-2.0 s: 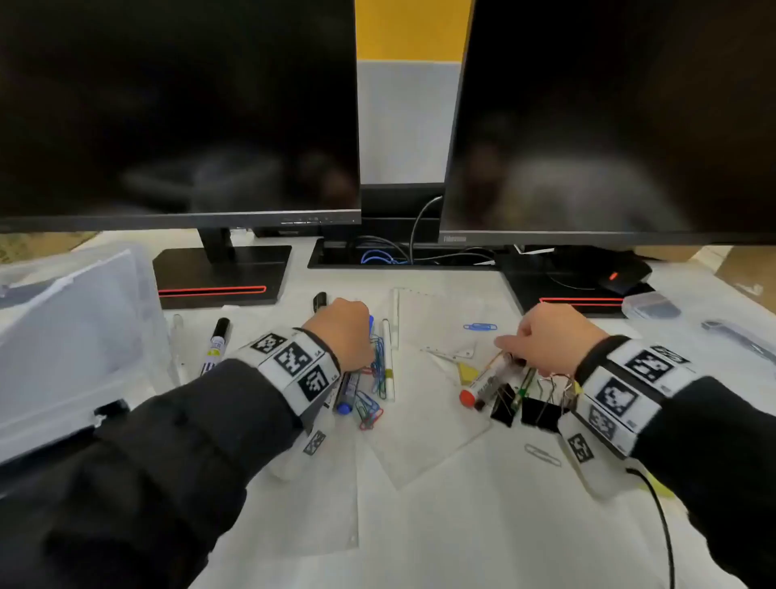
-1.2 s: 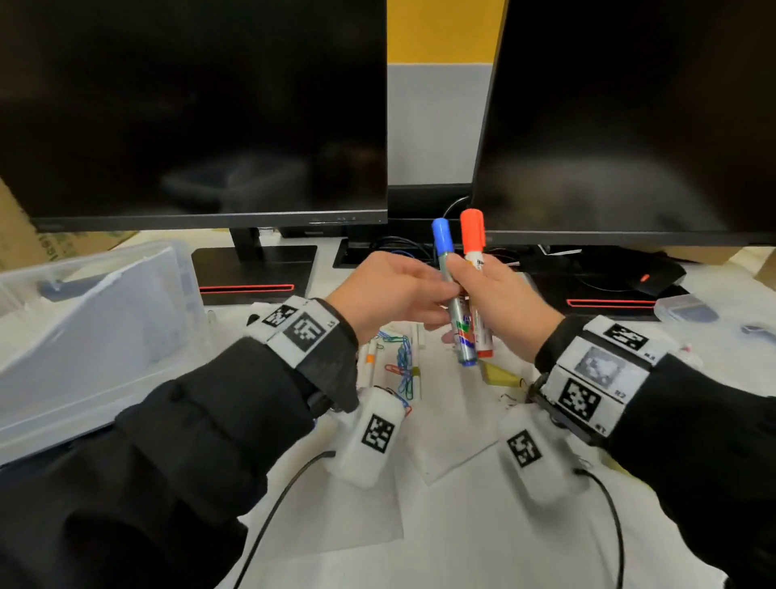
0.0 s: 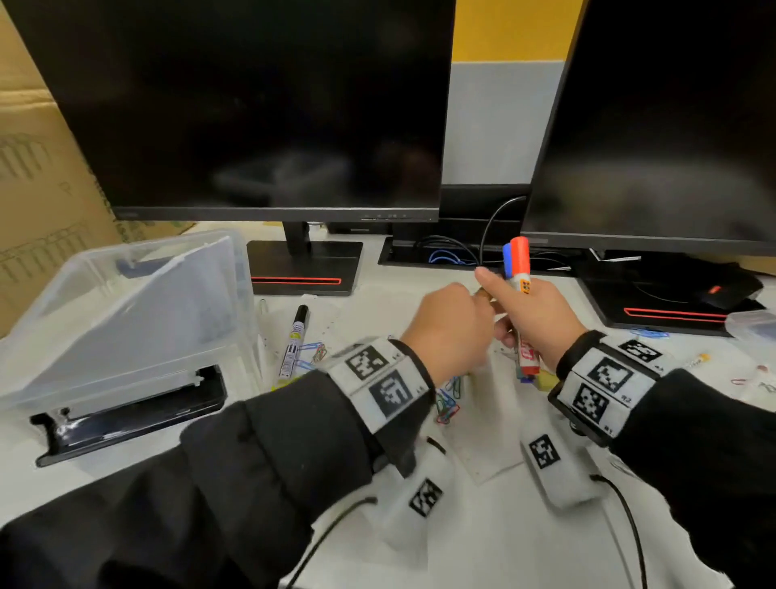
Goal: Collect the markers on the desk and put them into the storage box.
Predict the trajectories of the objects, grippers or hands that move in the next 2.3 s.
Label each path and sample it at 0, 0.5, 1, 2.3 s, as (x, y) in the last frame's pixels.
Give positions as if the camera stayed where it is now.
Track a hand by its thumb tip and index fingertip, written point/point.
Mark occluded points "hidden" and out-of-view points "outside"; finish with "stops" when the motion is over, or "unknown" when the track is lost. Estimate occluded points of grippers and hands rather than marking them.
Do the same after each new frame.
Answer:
red-capped marker: (525, 304) (532, 305) (526, 301) (457, 292)
blue-capped silver marker: (514, 291) (525, 338) (515, 314) (441, 330)
gold marker with black cap: (442, 299) (508, 324) (499, 316) (426, 324)
white marker with black cap: (293, 342) (346, 323) (409, 299) (409, 300)
blue-capped yellow marker: hidden (361, 356) (361, 356) (388, 271)
left hand: (483, 296)/(479, 323) (335, 327)/(320, 306) (412, 284)/(412, 281) (406, 249)/(416, 258)
right hand: (475, 270)/(483, 294) (493, 295)/(491, 287) (471, 291)/(472, 287) (401, 283)/(409, 269)

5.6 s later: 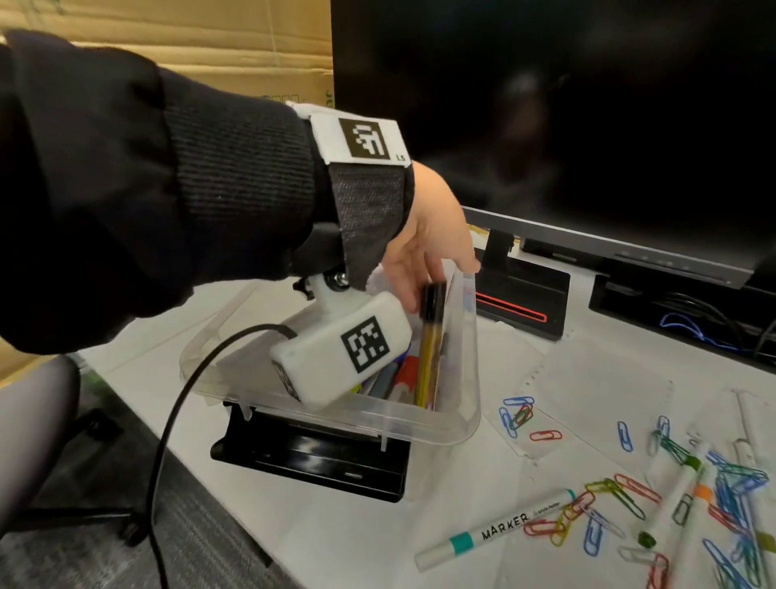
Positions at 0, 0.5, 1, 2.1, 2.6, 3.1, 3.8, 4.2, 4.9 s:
white marker with teal band: (497, 530) (497, 530) hidden (666, 374) outside outside outside outside hidden
white marker with olive band: (758, 510) (758, 510) (758, 510) hidden outside outside hidden hidden hidden
white marker with green band: (674, 495) (674, 495) (674, 495) (674, 495) (669, 500) (663, 505) outside outside outside
white marker with orange band: (691, 528) (691, 528) (691, 528) (691, 528) (691, 528) (691, 528) (681, 533) outside outside

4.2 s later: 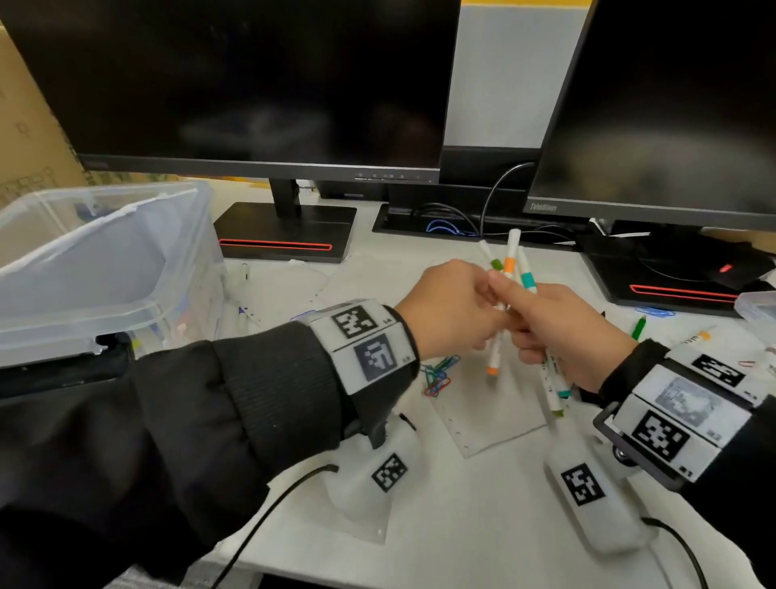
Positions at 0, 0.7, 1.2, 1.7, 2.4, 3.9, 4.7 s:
white marker with teal band: (542, 318) hidden hidden hidden (594, 312) hidden (530, 292)
white marker with green band: (515, 304) (568, 274) (583, 286) (593, 296) hidden hidden hidden
white marker with orange band: (502, 304) (581, 316) (602, 333) (609, 347) (598, 319) (590, 311) (565, 294)
white marker with gray band: hidden hidden hidden (545, 261) (588, 300) (605, 297) (580, 274)
gray pen with black cap: (594, 336) (594, 336) (594, 336) (594, 336) (594, 336) (594, 336) (537, 333)
green pencil: (638, 328) hidden hidden hidden hidden (624, 348) hidden
left hand: (507, 312)/(500, 305) (457, 314)/(468, 310) (454, 304)/(456, 300) (525, 274)/(531, 267) (609, 386)/(599, 389) (594, 352)/(565, 343) (580, 315)/(569, 327)
right hand: (485, 270)/(500, 304) (524, 277)/(551, 290) (527, 298)/(562, 307) (543, 305)/(549, 307) (545, 275)/(535, 306) (655, 356)/(611, 341) (611, 356)/(635, 350)

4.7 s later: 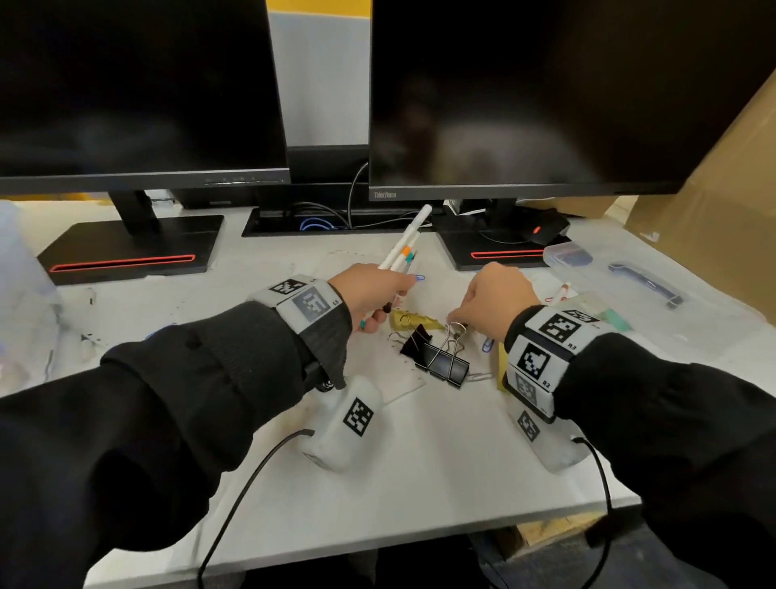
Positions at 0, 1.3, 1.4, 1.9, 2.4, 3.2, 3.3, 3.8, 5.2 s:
white marker with teal band: (401, 272) (404, 252) (406, 255) (421, 244) (375, 258) (376, 253) (380, 247) (366, 271) hidden
white marker with orange band: (396, 265) (396, 252) (398, 255) (413, 242) (370, 255) (371, 251) (375, 243) (359, 250) (333, 218)
white marker with gray band: (400, 245) (395, 223) (397, 225) (406, 221) (360, 223) (361, 221) (362, 210) (359, 204) (314, 163)
gray pen with black cap: (389, 304) (421, 223) (423, 226) (439, 221) (386, 219) (385, 215) (387, 207) (388, 204) hidden
green pencil: hidden (414, 269) (416, 269) (425, 282) hidden hidden hidden hidden (298, 164)
white marker with brown band: (561, 294) hidden hidden (441, 262) (392, 278) (388, 273) (391, 273) (370, 290) hidden
white marker with yellow band: hidden (506, 296) (506, 296) (497, 308) (489, 319) (458, 235) (409, 241) (381, 277) hidden
left hand: (414, 281)/(405, 292) (445, 255)/(429, 269) (449, 262)/(430, 272) (464, 243)/(450, 261) (406, 250)/(408, 269) (412, 235)/(407, 255) (416, 224)/(412, 247) (393, 252)/(401, 266) (302, 238)/(336, 221)
right hand: (449, 312)/(467, 303) (540, 280)/(530, 284) (526, 263)/(531, 264) (449, 300)/(433, 301) (469, 302)/(488, 301) (466, 271)/(454, 270) (416, 286)/(397, 274) (348, 232)/(343, 253) (264, 209)/(282, 217)

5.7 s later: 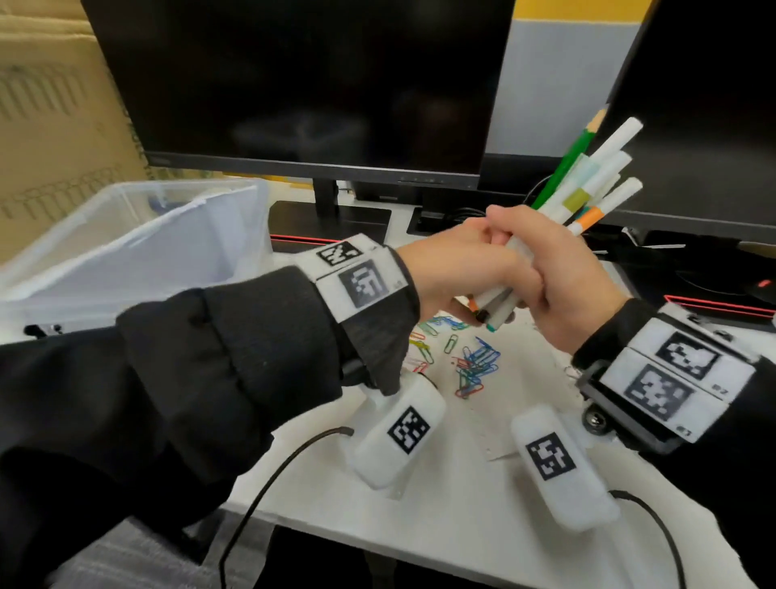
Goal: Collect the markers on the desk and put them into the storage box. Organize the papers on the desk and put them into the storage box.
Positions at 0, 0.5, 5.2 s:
hole-punched paper sheet: (515, 389) (515, 389) (501, 414)

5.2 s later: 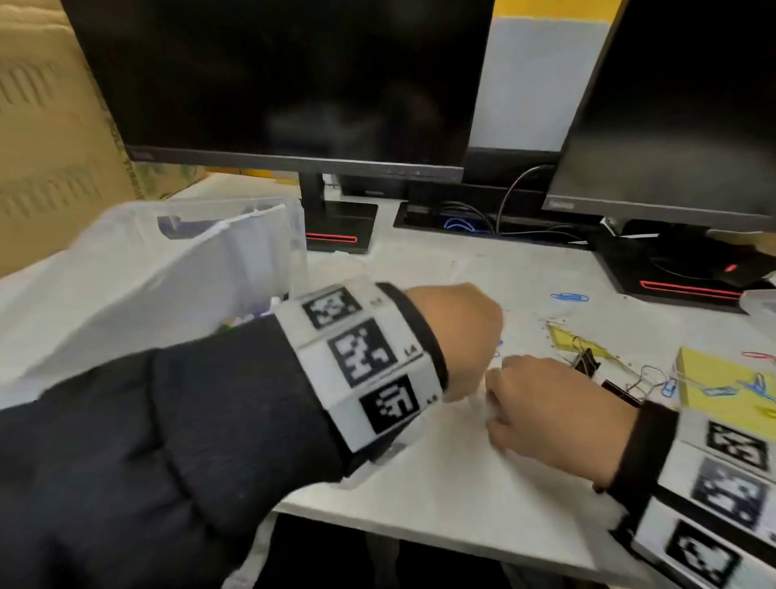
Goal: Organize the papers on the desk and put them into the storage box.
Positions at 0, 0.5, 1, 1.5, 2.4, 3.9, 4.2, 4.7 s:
hole-punched paper sheet: (487, 395) (522, 345) (573, 293) (577, 190) (630, 253) (559, 266) (558, 262) (567, 251)
hole-punched paper sheet: hidden (365, 393) (405, 267) (550, 262) (611, 246) (545, 266) (544, 262) (555, 250)
white loose-leaf sheet: hidden (408, 276) hidden hidden (421, 279) (386, 306) (393, 319) (402, 333)
left hand: (460, 382)/(459, 365) (399, 370)/(359, 325) (410, 268)/(400, 232) (525, 262)/(518, 231) (425, 290)/(391, 272) (390, 301)/(353, 279) (394, 313)/(351, 281) (398, 320)/(375, 296)
right hand: (483, 401)/(511, 408) (554, 336)/(531, 327) (615, 240)/(589, 249) (588, 179)/(582, 139) (613, 275)/(594, 247) (547, 293)/(592, 182) (556, 284)/(633, 167) (564, 290)/(603, 162)

